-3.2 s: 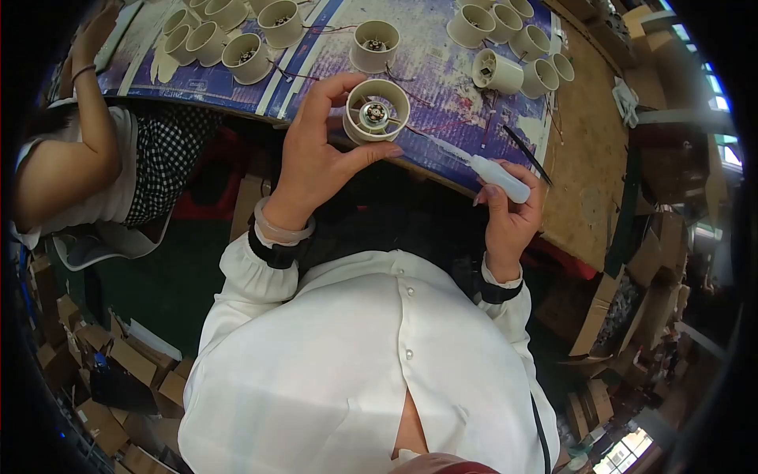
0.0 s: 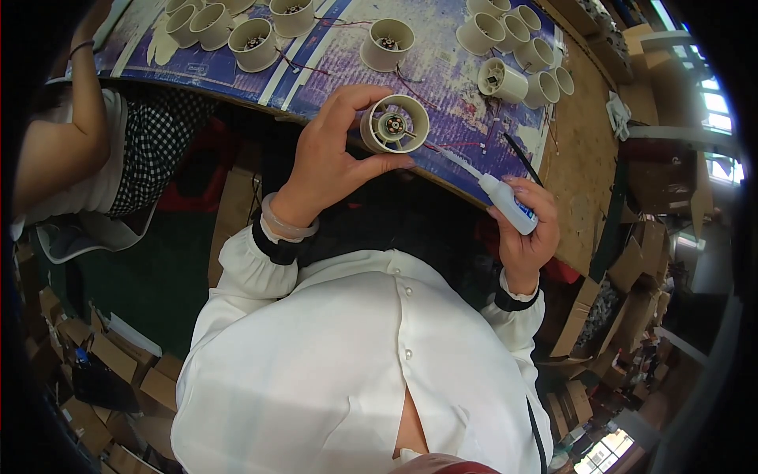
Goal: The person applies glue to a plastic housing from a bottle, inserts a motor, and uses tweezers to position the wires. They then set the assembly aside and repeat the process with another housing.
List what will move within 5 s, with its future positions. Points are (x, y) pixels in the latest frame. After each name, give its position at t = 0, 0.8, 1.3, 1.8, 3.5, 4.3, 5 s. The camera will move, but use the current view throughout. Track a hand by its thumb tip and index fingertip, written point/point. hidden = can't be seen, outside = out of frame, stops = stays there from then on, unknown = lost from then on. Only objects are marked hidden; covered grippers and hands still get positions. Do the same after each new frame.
small white glue bottle: (508, 204) (535, 190) (537, 198) (537, 191) (516, 189) (509, 206) (520, 194)
cream plastic motor housing: hidden (295, 61) (298, 44) stops
cream plastic motor housing: (388, 44) (388, 44) (388, 44) (414, 89) (413, 117) (409, 119) (392, 113)
right hand: (485, 204)/(514, 191) (534, 196)/(536, 176) (531, 201)/(535, 185) (533, 198)/(536, 177) (506, 191)/(519, 176) (494, 204)/(519, 197) (515, 202)/(520, 185)

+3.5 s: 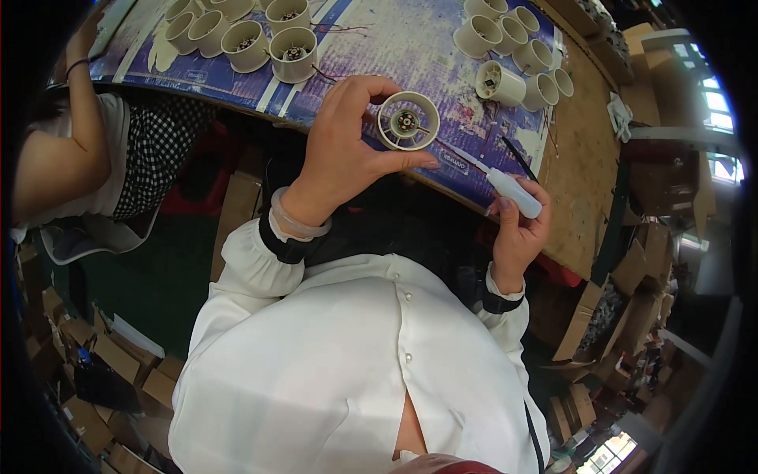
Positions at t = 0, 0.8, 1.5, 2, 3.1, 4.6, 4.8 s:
small white glue bottle: (513, 193) (505, 211) (518, 198) (545, 195) (541, 194) (573, 197) (574, 198)
cream plastic motor housing: (294, 53) (294, 53) (294, 53) (294, 53) (294, 53) outside outside
cream plastic motor housing: (407, 122) (403, 124) (386, 119) (268, 89) (279, 11) hidden (278, 26)
left hand: (423, 159)/(395, 92) (429, 165)/(394, 99) (410, 152)/(380, 94) (294, 100)/(268, 66) (294, 32)/outside outside (425, 41)/(446, 4)
right hand: (503, 195)/(517, 180) (492, 209)/(516, 202) (513, 206)/(518, 189) (550, 205)/(538, 183) (545, 201)/(534, 186) (566, 196)/(572, 182) (562, 192)/(571, 187)

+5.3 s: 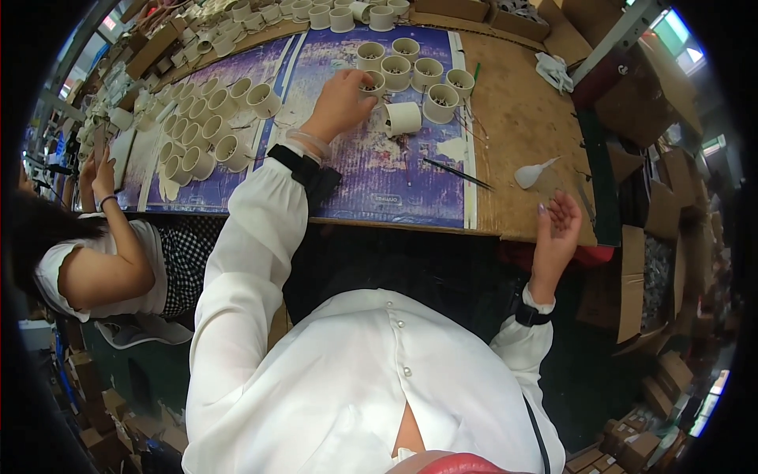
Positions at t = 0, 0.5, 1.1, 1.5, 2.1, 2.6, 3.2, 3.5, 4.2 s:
cream plastic motor housing: (371, 87) (320, 111) (315, 153) (337, 163) (326, 164) (330, 175) (339, 174) stops
left hand: (366, 96)/(365, 77) (326, 135)/(317, 119) (331, 178)/(318, 161) (356, 190)/(323, 140) (343, 187)/(332, 134) (349, 206)/(340, 152) (360, 204)/(346, 147) (358, 194)/(340, 142) (361, 197)/(347, 144)
right hand: (544, 207)/(562, 196) (407, 202)/(403, 190) (370, 162)/(366, 151) (392, 173)/(384, 165) (388, 167)/(384, 160) (385, 183)/(383, 176) (397, 178)/(393, 165) (372, 156)/(367, 139) (369, 153)/(368, 146)

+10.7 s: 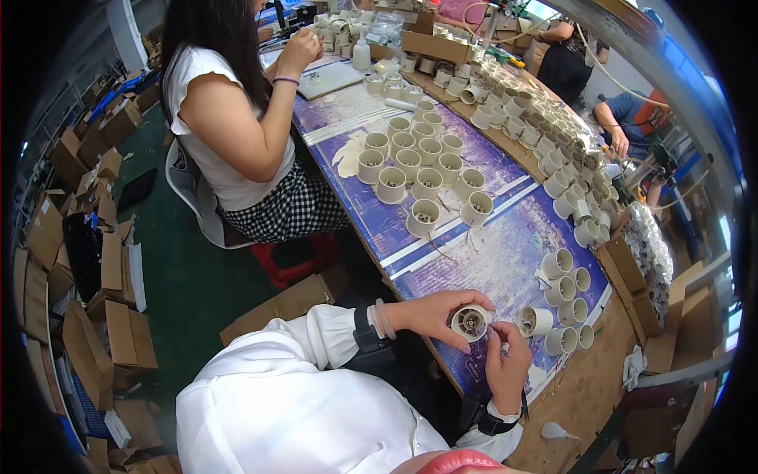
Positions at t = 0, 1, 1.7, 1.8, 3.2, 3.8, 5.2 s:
small white glue bottle: (553, 430) (553, 430) (553, 430) (553, 430) (553, 430) (553, 430) (560, 393)
cream plastic motor housing: (471, 322) hidden (466, 291) (468, 291) (472, 306) (503, 321) (481, 302)

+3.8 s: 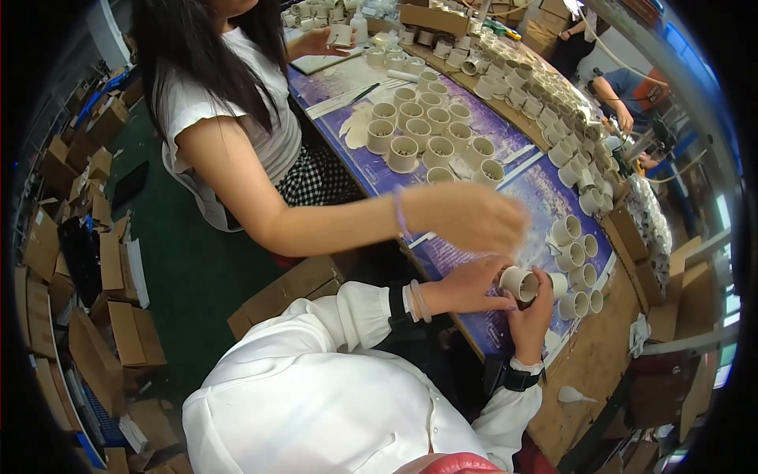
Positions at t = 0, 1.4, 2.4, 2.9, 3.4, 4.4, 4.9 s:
small white glue bottle: (570, 395) (575, 353) hidden hidden hidden hidden hidden
cream plastic motor housing: (519, 284) (495, 266) (502, 263) (512, 275) (520, 287) (506, 272) (514, 282)
left hand: (510, 302)/(515, 271) (538, 358)/(544, 361) (505, 271)/(506, 256) (510, 251)/(524, 278) (517, 267)/(524, 284) (505, 291)/(514, 256) (511, 310)/(529, 260)
right hand: (509, 289)/(531, 269) (563, 350)/(573, 346) (570, 299)/(570, 289) (531, 297)/(546, 287) (522, 300)/(542, 287) (517, 310)/(528, 299) (522, 310)/(531, 302)

